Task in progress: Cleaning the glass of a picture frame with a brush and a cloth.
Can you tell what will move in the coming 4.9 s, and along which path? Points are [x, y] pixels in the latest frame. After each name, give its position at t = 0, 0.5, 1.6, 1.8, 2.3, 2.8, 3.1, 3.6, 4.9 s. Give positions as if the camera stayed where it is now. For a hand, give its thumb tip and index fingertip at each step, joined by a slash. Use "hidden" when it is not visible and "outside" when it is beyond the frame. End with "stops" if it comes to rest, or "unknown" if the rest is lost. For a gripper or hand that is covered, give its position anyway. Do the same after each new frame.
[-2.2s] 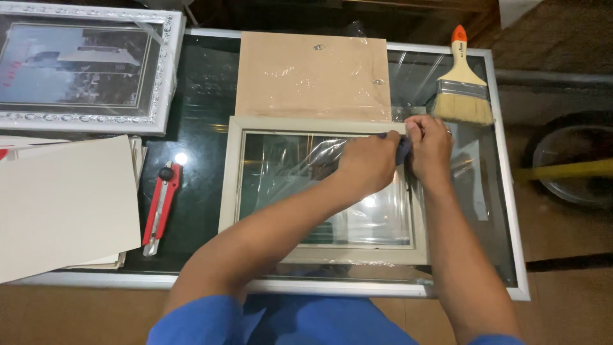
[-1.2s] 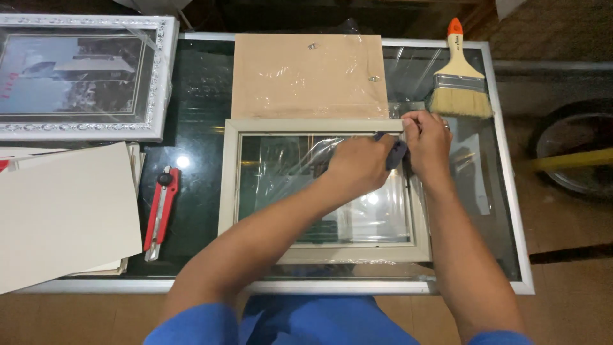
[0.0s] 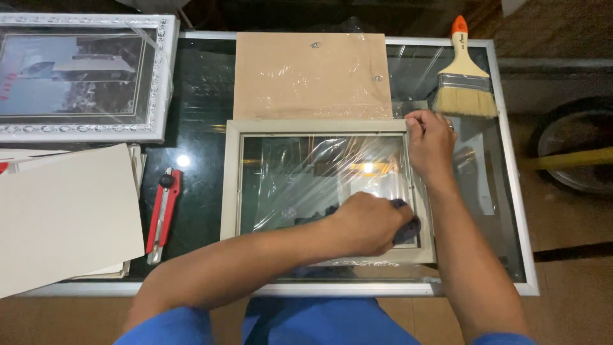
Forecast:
dark blue cloth: [406, 225] [373, 231] [333, 196] [320, 153] [295, 157] [282, 147] [282, 212] [407, 215] [273, 148]
left hand: [386, 231]/[394, 212] [352, 231]/[372, 214] [311, 202]/[331, 185] [304, 173]/[320, 149] [283, 177]/[299, 152] [267, 168]/[274, 139] [257, 230]/[282, 204] [389, 210]/[405, 210] [267, 156]/[259, 152]

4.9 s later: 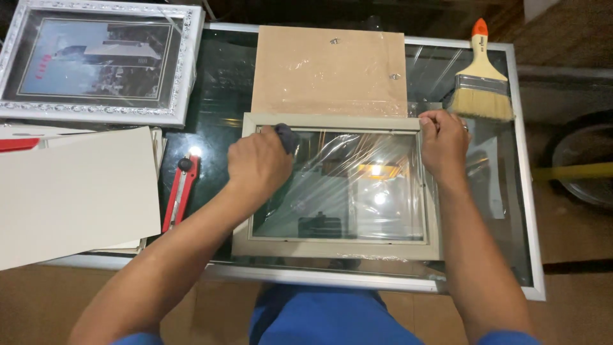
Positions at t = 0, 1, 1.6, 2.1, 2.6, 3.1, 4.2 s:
dark blue cloth: [285, 140] [311, 140] [418, 144] [283, 138] [403, 143] [285, 142] [312, 141]
left hand: [279, 147]/[271, 143] [296, 146]/[293, 134] [401, 151]/[398, 146] [278, 147]/[269, 143] [392, 153]/[388, 149] [282, 156]/[269, 149] [302, 147]/[296, 136]

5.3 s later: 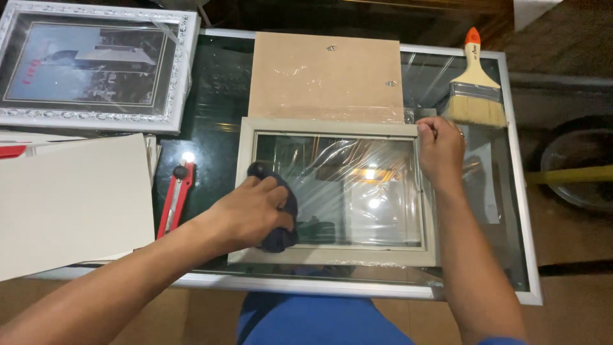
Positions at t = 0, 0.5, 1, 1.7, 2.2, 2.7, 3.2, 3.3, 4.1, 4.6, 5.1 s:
dark blue cloth: [282, 211] [393, 195] [320, 181] [378, 160] [284, 168] [389, 193] [303, 166] [314, 170] [277, 157] [368, 155] [264, 189]
left hand: [278, 218]/[286, 225] [396, 210]/[395, 215] [309, 191]/[330, 197] [321, 150]/[330, 120] [260, 113]/[256, 113] [260, 114]/[257, 113] [261, 113]/[257, 112] [261, 113]/[256, 112] [262, 112]/[257, 112] [262, 111]/[258, 111] [255, 110]/[254, 107]
right hand: [422, 128]/[418, 126] [421, 126]/[418, 125] [419, 126]/[416, 125] [368, 189]/[378, 156] [289, 198]/[287, 163] [380, 196]/[384, 178] [296, 156]/[306, 134] [313, 160]/[315, 143] [268, 182]/[274, 149] [350, 165]/[370, 147] [270, 208]/[261, 184]

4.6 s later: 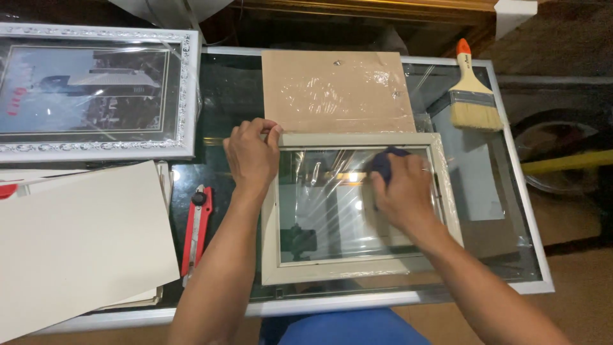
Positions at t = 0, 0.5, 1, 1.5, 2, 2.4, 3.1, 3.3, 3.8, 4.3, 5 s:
dark blue cloth: [386, 166] [293, 210] [381, 205] [377, 178] [288, 176] [410, 176] [402, 167] [407, 170] [317, 182] [319, 173] [368, 235]
right hand: [370, 177]/[386, 158] [301, 228]/[288, 205] [369, 221]/[377, 197] [367, 183]/[379, 167] [287, 189]/[296, 166] [397, 174]/[413, 162] [392, 170]/[403, 155] [398, 173]/[408, 156] [321, 198]/[322, 168] [320, 182]/[324, 157] [383, 260]/[358, 243]

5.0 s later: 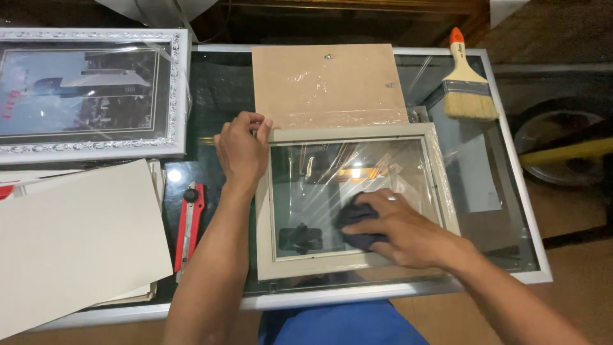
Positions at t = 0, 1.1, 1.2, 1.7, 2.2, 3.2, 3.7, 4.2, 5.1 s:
dark blue cloth: [360, 225] [384, 183] [325, 187] [409, 171] [307, 161] [308, 232] [305, 174] [407, 156] [327, 219]
right hand: [376, 250]/[351, 233] [373, 198]/[382, 181] [322, 204]/[327, 185] [394, 170]/[410, 159] [307, 170]/[319, 148] [321, 250]/[308, 227] [302, 185]/[312, 161] [403, 150]/[412, 141] [345, 237]/[325, 218]

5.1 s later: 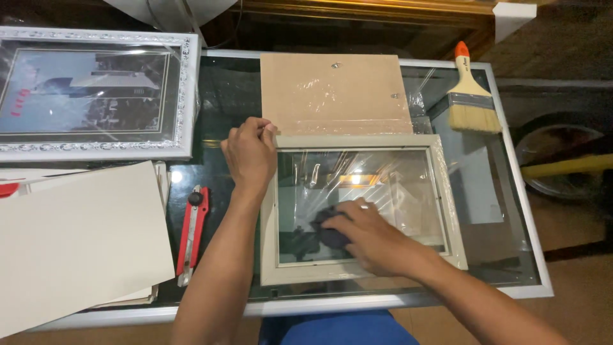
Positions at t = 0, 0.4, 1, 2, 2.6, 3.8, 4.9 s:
dark blue cloth: [331, 228] [371, 210] [301, 175] [298, 237] [327, 227] [406, 178] [414, 172]
right hand: [349, 247]/[329, 227] [373, 229]/[366, 206] [300, 194]/[302, 173] [313, 249]/[298, 232] [348, 249]/[323, 219] [399, 185]/[409, 165] [410, 172]/[416, 151]

